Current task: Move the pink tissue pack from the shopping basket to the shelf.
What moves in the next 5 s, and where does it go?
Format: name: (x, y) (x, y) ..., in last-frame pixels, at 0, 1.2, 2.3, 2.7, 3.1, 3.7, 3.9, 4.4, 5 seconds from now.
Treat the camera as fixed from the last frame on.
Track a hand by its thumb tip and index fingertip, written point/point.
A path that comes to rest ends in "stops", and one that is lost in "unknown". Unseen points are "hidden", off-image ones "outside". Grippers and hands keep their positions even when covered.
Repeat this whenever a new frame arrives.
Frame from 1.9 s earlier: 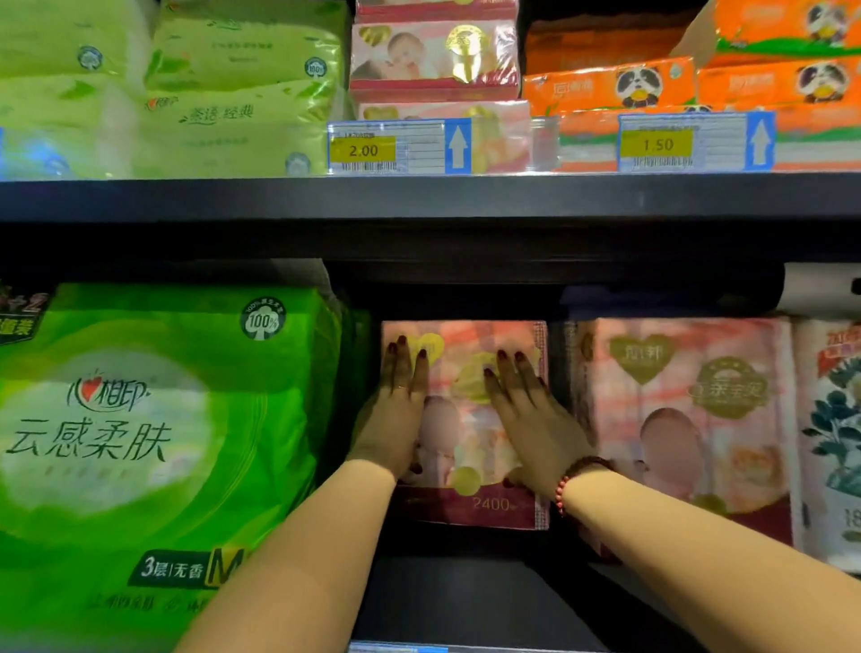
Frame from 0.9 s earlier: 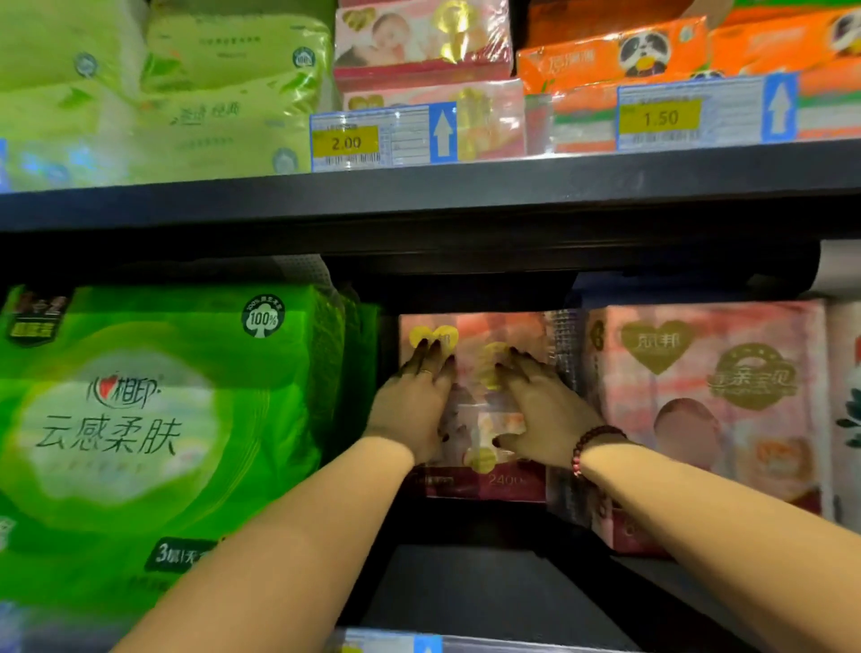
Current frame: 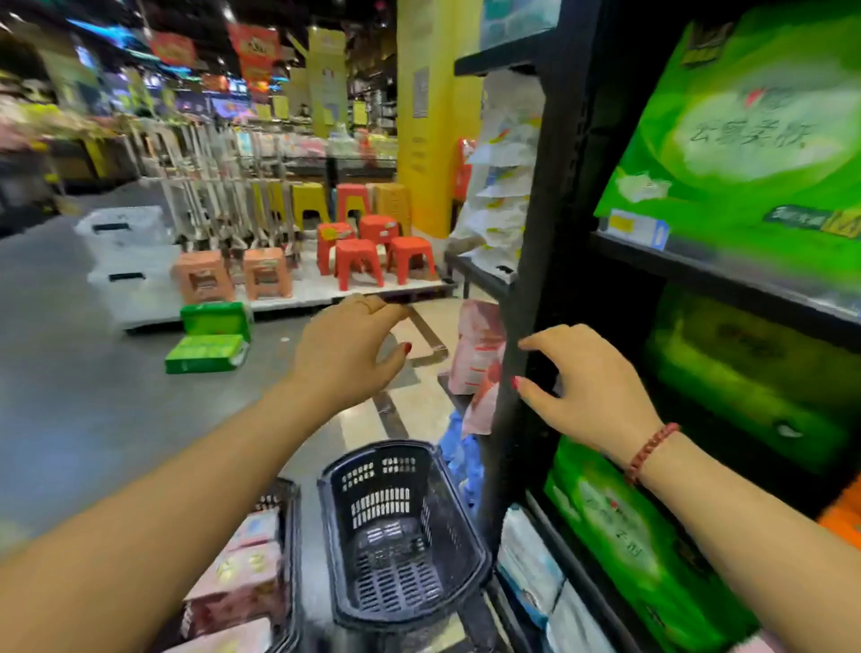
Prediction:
pink tissue pack: (226, 640) (226, 640) outside (198, 626) (169, 520) (215, 350) (276, 324) (736, 316) outside
left hand: (403, 347)/(402, 314) (123, 582)/(118, 564) outside (178, 624)/(159, 642) (142, 523)/(130, 530) (177, 333)/(190, 335) (221, 302)/(253, 278) (636, 240)/(597, 86) outside
right hand: (517, 385)/(521, 351) (209, 547)/(223, 532) (228, 650)/(269, 645) (215, 609)/(249, 612) (198, 510)/(218, 523) (272, 348)/(295, 384) (345, 319)/(381, 329) outside unknown

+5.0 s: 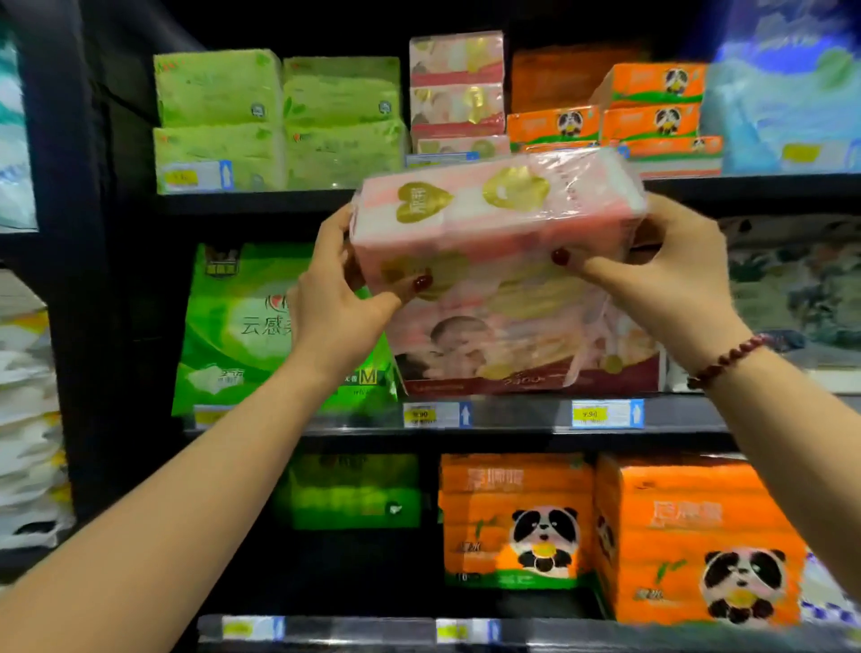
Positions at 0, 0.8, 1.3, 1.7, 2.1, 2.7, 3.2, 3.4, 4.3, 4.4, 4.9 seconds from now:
pink tissue pack: (495, 276) (496, 323) (495, 330) (486, 329) (482, 326) (480, 324) (489, 320) stops
left hand: (424, 287)/(365, 213) (460, 297)/(415, 249) (476, 365)/(421, 270) (468, 355)/(459, 289) (454, 343)/(459, 278) (459, 347)/(459, 280) (424, 345)/(415, 304) (333, 389)/(312, 359) unknown
right hand: (553, 248)/(586, 191) (535, 291)/(553, 265) (521, 374)/(549, 272) (512, 362)/(534, 324) (507, 355)/(508, 279) (513, 348)/(507, 283) (461, 349)/(463, 314) (405, 385)/(403, 358) unknown

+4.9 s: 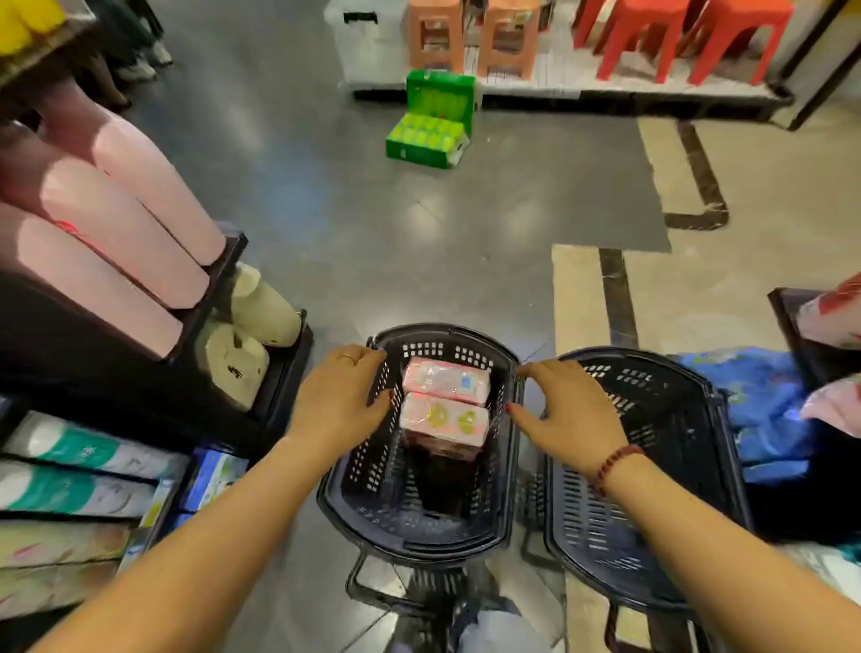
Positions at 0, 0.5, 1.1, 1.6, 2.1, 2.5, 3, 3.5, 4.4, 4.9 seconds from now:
pink tissue pack: (444, 425) (444, 425) (447, 424) (443, 422) (446, 415) (497, 437) outside hidden hidden hidden
left hand: (392, 384)/(383, 343) (402, 425)/(392, 398) (421, 416)/(406, 407) (419, 412)/(414, 406) (411, 403)/(408, 392) (444, 416)/(441, 393) outside unknown
right hand: (505, 400)/(514, 368) (458, 427)/(476, 408) (459, 420)/(473, 423) (458, 422)/(470, 423) (469, 418)/(482, 416) (538, 453)/(555, 455) outside unknown

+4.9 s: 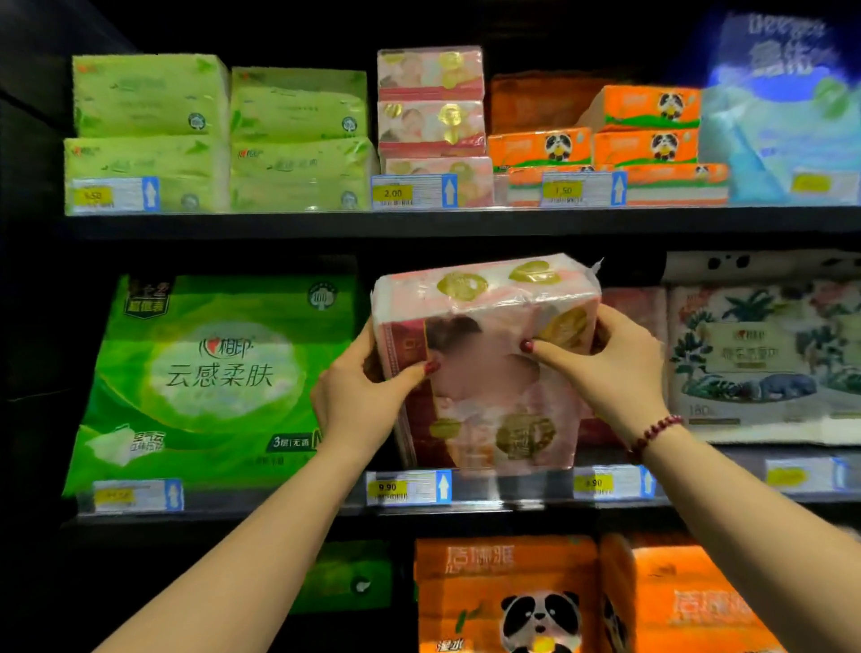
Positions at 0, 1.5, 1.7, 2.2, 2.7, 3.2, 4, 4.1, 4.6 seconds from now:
pink tissue pack: (487, 366) (465, 378) (465, 377) (466, 376) (468, 385) stops
left hand: (433, 360)/(401, 327) (438, 441)/(394, 340) (440, 434)/(417, 337) (433, 425)/(424, 341) (362, 489)/(362, 425) outside unknown
right hand: (524, 340)/(553, 316) (490, 435)/(523, 341) (494, 440)/(506, 354) (497, 422)/(507, 348) (456, 514)/(460, 460) outside unknown

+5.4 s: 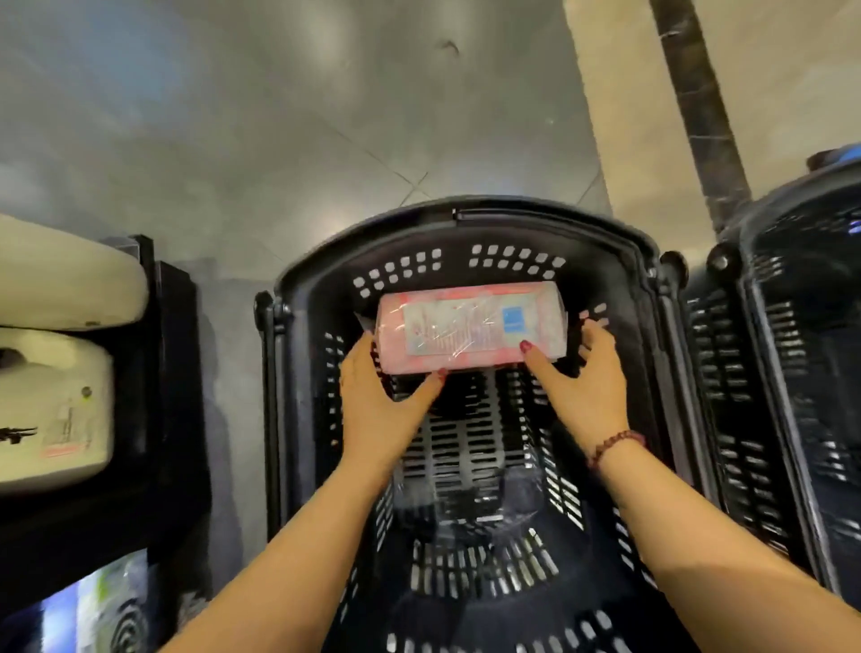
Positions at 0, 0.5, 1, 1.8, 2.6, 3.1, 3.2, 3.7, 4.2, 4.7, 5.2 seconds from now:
pink tissue pack: (470, 327) (473, 320) (527, 395) hidden hidden hidden hidden hidden hidden hidden hidden
left hand: (442, 370)/(393, 323) (431, 340)/(401, 328) (453, 434)/(417, 371) unknown
right hand: (519, 349)/(575, 318) (523, 337)/(533, 328) (639, 446)/(637, 426) unknown

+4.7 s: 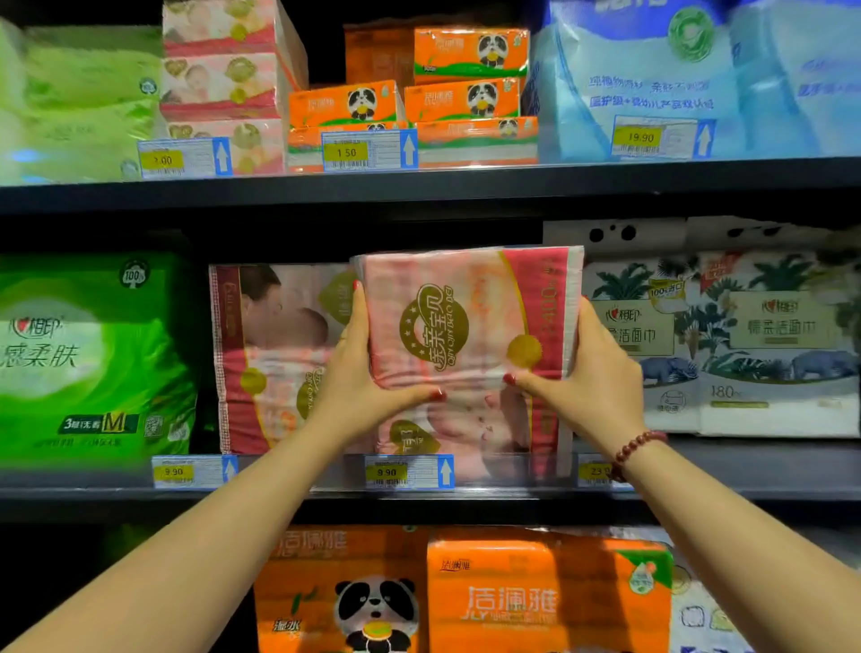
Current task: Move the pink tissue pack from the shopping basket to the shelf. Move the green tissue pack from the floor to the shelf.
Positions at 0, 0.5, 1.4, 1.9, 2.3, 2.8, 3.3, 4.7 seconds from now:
pink tissue pack: (468, 364) (465, 361) (461, 355) (451, 357) (451, 357) hidden hidden hidden
left hand: (444, 388)/(362, 278) (437, 429)/(366, 301) (422, 411)/(399, 315) (384, 396)/(377, 333) outside/(21, 635) unknown
right hand: (501, 372)/(553, 309) (492, 420)/(556, 302) (495, 424)/(509, 326) (460, 404)/(477, 336) (217, 638)/(226, 555) unknown

